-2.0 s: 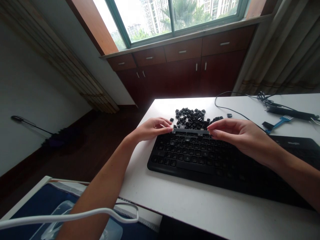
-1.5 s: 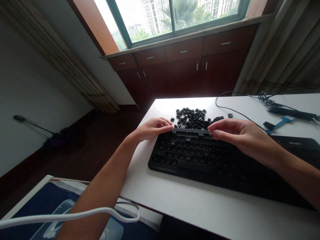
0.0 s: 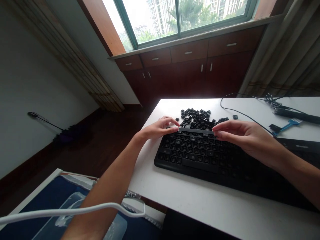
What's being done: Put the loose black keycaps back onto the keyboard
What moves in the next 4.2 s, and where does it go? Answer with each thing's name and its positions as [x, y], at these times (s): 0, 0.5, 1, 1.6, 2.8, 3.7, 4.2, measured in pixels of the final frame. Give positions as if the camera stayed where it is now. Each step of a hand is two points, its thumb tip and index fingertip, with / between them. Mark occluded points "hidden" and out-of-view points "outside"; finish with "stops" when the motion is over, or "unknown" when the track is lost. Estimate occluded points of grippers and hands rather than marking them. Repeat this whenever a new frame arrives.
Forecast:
long black key strip: [196, 131] [194, 131] [194, 130] [200, 131] [196, 131] [196, 131] [187, 130]
left hand: [177, 130]/[180, 128] [177, 123]/[177, 124] [194, 129]/[194, 125] [187, 126]/[189, 121] [182, 130]/[176, 120] [181, 124]/[177, 123] [179, 124]/[177, 124]
right hand: [217, 136]/[213, 131] [216, 135]/[212, 129] [213, 141]/[207, 130] [218, 129]/[218, 123] [214, 137]/[210, 133] [216, 136]/[212, 131] [198, 134]/[193, 133]

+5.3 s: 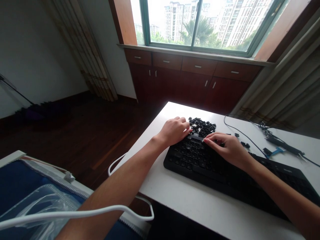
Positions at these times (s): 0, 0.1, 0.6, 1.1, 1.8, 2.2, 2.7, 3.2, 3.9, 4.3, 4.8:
small black keycap: [185, 125] [185, 125] [185, 125] [185, 125] [185, 125] [185, 125] [186, 124] [192, 116] [191, 116] [191, 115] [189, 115]
left hand: [191, 130]/[187, 130] [191, 129]/[187, 130] [191, 129]/[187, 130] [185, 124]/[183, 125] [191, 112]/[188, 114] [193, 108]/[191, 112] [188, 127]/[188, 124] [192, 112]/[194, 117] [191, 112]/[194, 113] [190, 112]/[193, 114] [190, 112]/[190, 111]
right hand: [206, 141]/[205, 144] [205, 137]/[205, 140] [201, 140]/[211, 142] [203, 137]/[209, 142] [232, 131]/[233, 133] [224, 133]/[223, 133] [228, 129]/[226, 130] [227, 130]/[225, 133] [230, 130]/[228, 134] stops

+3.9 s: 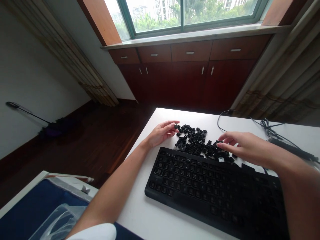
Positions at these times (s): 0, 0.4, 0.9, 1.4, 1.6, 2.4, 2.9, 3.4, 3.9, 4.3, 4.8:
small black keycap: [231, 142] [231, 142] [231, 142] [231, 142] [231, 142] [231, 142] [228, 139] [226, 137] [214, 133] [206, 131] [207, 135]
left hand: [174, 125]/[179, 123] [174, 125]/[178, 124] [173, 124]/[175, 122] [178, 134]/[178, 128] [178, 136]/[179, 128] [179, 136]/[179, 126] [179, 134]/[179, 129] stops
right hand: [218, 144]/[219, 144] [220, 144]/[222, 144] [219, 142]/[221, 142] [204, 138]/[203, 135] [187, 137]/[187, 134] [177, 131]/[178, 134] [218, 134]/[216, 131] [226, 139]/[222, 136] [222, 137]/[217, 132] [207, 136]/[203, 132] [208, 138]/[204, 137]

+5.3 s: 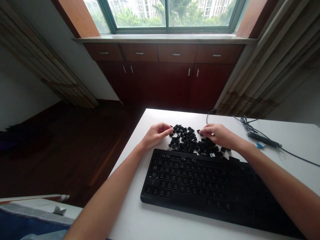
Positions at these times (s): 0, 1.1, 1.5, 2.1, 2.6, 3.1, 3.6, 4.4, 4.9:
small black keycap: hidden [200, 134] [218, 141] [243, 155] [241, 154] [241, 156] [238, 154] [237, 151] [232, 146]
right hand: [204, 134]/[199, 135] [202, 136]/[203, 134] [221, 144]/[220, 141] [248, 159]/[239, 155] [246, 158]/[238, 152] [245, 159]/[240, 157] [245, 160]/[237, 153] [242, 156]/[239, 154] [237, 150]/[234, 149]

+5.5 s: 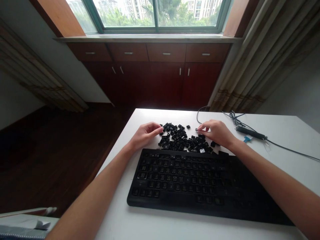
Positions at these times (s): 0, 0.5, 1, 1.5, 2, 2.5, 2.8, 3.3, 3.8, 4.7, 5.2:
small black keycap: hidden hidden hidden hidden hidden [182, 128] [181, 129] [189, 129] [189, 132] [196, 133] [191, 130]
left hand: [163, 130]/[163, 130] [160, 126]/[160, 124] [162, 130]/[164, 127] [161, 130]/[165, 127] [158, 132]/[163, 129] stops
right hand: [198, 131]/[198, 132] [199, 128]/[197, 126] [188, 130]/[187, 129] [190, 129]/[186, 128] [194, 124]/[188, 123] [187, 131]/[180, 127] [184, 132]/[179, 127] [190, 131]/[186, 128] [191, 134]/[185, 131] [198, 138]/[192, 134] [190, 130]/[191, 131]

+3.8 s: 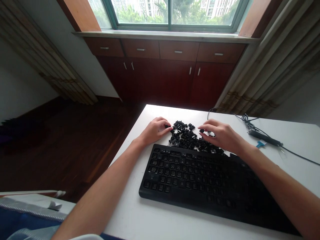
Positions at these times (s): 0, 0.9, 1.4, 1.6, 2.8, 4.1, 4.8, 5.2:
small black keycap: [202, 131] [212, 132] [203, 129] [202, 129] hidden hidden [195, 127] [195, 127]
small black keycap: [167, 126] [168, 127] [167, 126] [168, 126] [163, 117] [162, 118] [165, 122] [167, 123]
left hand: [172, 129]/[172, 127] [172, 128]/[172, 127] [172, 129]/[172, 127] [172, 129]/[172, 127] [162, 116]/[165, 115] [164, 121]/[164, 116] [168, 125]/[167, 120] [169, 125]/[169, 123]
right hand: [204, 134]/[198, 130] [214, 137]/[207, 133] [201, 130]/[201, 131] [201, 128]/[201, 129] [191, 128]/[187, 124] [189, 124]/[188, 123] [207, 127]/[205, 127] [223, 144]/[221, 143]

